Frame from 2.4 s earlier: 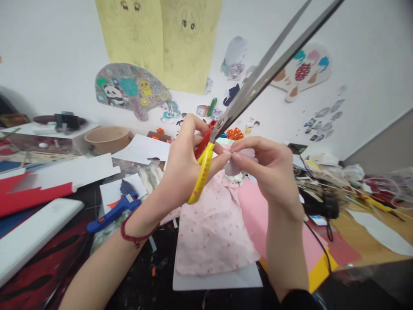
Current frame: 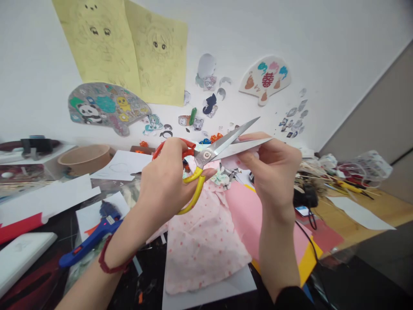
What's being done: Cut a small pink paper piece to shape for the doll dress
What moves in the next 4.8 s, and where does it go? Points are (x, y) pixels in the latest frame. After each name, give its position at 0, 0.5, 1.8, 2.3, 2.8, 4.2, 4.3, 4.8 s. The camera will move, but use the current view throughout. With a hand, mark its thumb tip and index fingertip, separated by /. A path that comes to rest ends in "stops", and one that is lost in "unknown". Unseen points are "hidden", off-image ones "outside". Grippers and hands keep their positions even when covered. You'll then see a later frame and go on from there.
scissors with red and yellow handles: (207, 155) (207, 155) (183, 137) (186, 146) (176, 141) (203, 159) stops
small pink dotted paper piece: (236, 158) (234, 162) (231, 160) (221, 169) (222, 156) (256, 148) stops
left hand: (207, 169)/(189, 151) (208, 168)/(190, 155) (194, 150)/(178, 149) (214, 168)/(186, 152) (208, 160)/(174, 153) (208, 182)/(186, 157) stops
right hand: (236, 148)/(237, 142) (235, 148)/(235, 144) (226, 155)/(228, 156) (207, 169)/(212, 173) (202, 163)/(209, 171) (229, 153)/(234, 153) (228, 154)/(231, 157) (227, 154)/(231, 153)

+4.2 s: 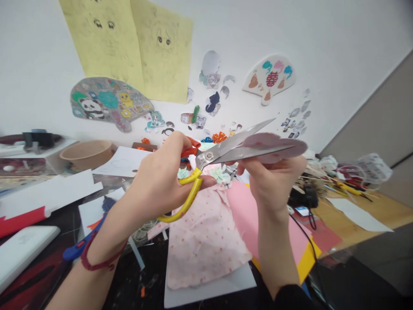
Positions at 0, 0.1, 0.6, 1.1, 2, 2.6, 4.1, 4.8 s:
scissors with red and yellow handles: (208, 157) (209, 157) (210, 156) (210, 156) (192, 136) (180, 134) (211, 154) (211, 157)
small pink dotted paper piece: (265, 146) (264, 146) (263, 147) (264, 147) (255, 146) (225, 155) (242, 159) (238, 163)
left hand: (214, 180)/(191, 154) (214, 179)/(191, 155) (215, 179)/(192, 156) (214, 177)/(190, 159) (207, 154)/(190, 147) (203, 159)/(175, 146) (215, 168)/(194, 150) (218, 174)/(193, 155)
right hand: (236, 151)/(242, 152) (234, 152)/(238, 155) (234, 153)/(238, 151) (234, 156)/(240, 156) (230, 149)/(232, 160) (212, 155)/(214, 156) (242, 151)/(244, 145) (241, 157)/(240, 154)

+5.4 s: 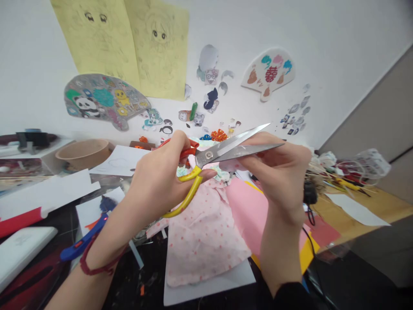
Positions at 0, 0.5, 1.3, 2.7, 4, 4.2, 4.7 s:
scissors with red and yellow handles: (208, 155) (208, 155) (203, 146) (177, 131) (186, 138) stops
small pink dotted paper piece: (232, 164) (232, 164) (232, 159) (215, 164) (224, 148) (224, 147) (215, 158)
left hand: (216, 171)/(189, 155) (214, 173)/(186, 156) (208, 162)/(185, 157) (207, 157)/(178, 146) (211, 162)/(184, 151) (211, 163)/(185, 151) (207, 159)/(183, 149)
right hand: (238, 154)/(238, 150) (237, 152)/(237, 152) (233, 151)/(235, 155) (224, 143)/(226, 149) (224, 149)/(231, 158) (226, 148)/(232, 155) (218, 160)/(220, 159)

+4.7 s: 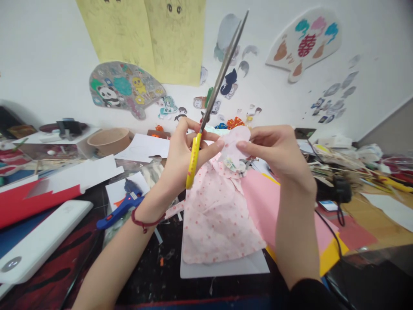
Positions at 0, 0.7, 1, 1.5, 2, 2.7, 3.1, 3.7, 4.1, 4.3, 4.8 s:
scissors with red and yellow handles: (205, 121) (185, 115) (171, 110) (169, 111) (172, 115) (180, 121) (179, 114) (183, 117) stops
small pink dotted paper piece: (235, 145) (223, 136) (212, 129) (211, 127) (208, 126) (211, 127) (221, 129) stops
left hand: (225, 145)/(200, 134) (212, 137)/(185, 131) (202, 132)/(174, 131) (206, 127)/(173, 131) (208, 127)/(173, 133) (211, 130)/(176, 133) (213, 131)/(181, 130) (209, 134)/(183, 131) stops
right hand: (238, 146)/(240, 146) (216, 152)/(218, 159) (207, 151)/(233, 103) (203, 150)/(222, 112) (208, 146)/(229, 110) (211, 143)/(228, 109) (226, 136)/(229, 140) (226, 136)/(228, 137) (242, 124)/(240, 128) (232, 128)/(232, 133) (236, 132)/(234, 132)

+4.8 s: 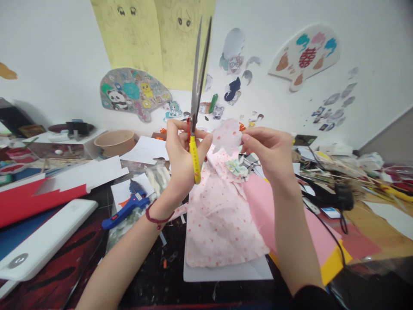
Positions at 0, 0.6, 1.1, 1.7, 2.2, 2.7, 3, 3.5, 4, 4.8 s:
scissors with red and yellow handles: (194, 121) (196, 121) (195, 120) (195, 121) (194, 120) (194, 121) (189, 119) (193, 120) (189, 118) (211, 135)
small pink dotted paper piece: (228, 136) (229, 136) (230, 136) (230, 136) (229, 136) (228, 136) (225, 134) (227, 134) (229, 134) (231, 147)
left hand: (216, 136)/(191, 133) (222, 136)/(193, 133) (224, 136)/(193, 133) (223, 135)/(193, 133) (222, 135)/(192, 133) (221, 135)/(193, 133) (218, 133)/(188, 131) (220, 134)/(192, 132) (218, 129)/(190, 132) (234, 151)/(200, 137)
right hand: (242, 137)/(240, 137) (238, 140)/(238, 142) (243, 144)/(242, 142) (242, 144)/(242, 143) (244, 144)/(241, 143) (239, 142)/(240, 143) (250, 132)/(250, 141) (243, 134)/(242, 139) (238, 137)/(236, 142) (233, 142)/(229, 147)

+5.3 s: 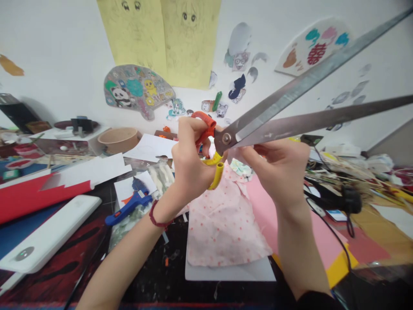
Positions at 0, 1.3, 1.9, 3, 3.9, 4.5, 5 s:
scissors with red and yellow handles: (226, 139) (208, 121) (210, 124) (225, 133) (203, 119) (202, 118) (199, 119)
small pink dotted paper piece: (235, 152) (238, 144) (239, 145) (237, 151) (234, 147) (233, 148) (228, 150)
left hand: (245, 154)/(216, 137) (241, 143)/(204, 130) (237, 141)/(209, 130) (251, 154)/(211, 137) (238, 143)/(208, 128) (236, 141)/(204, 126) (233, 136)/(200, 125)
right hand: (238, 143)/(231, 148) (243, 142)/(242, 148) (246, 141)/(244, 147) (240, 143)/(232, 149) (239, 140)/(238, 145) (228, 172)/(234, 169) (225, 169)/(237, 172)

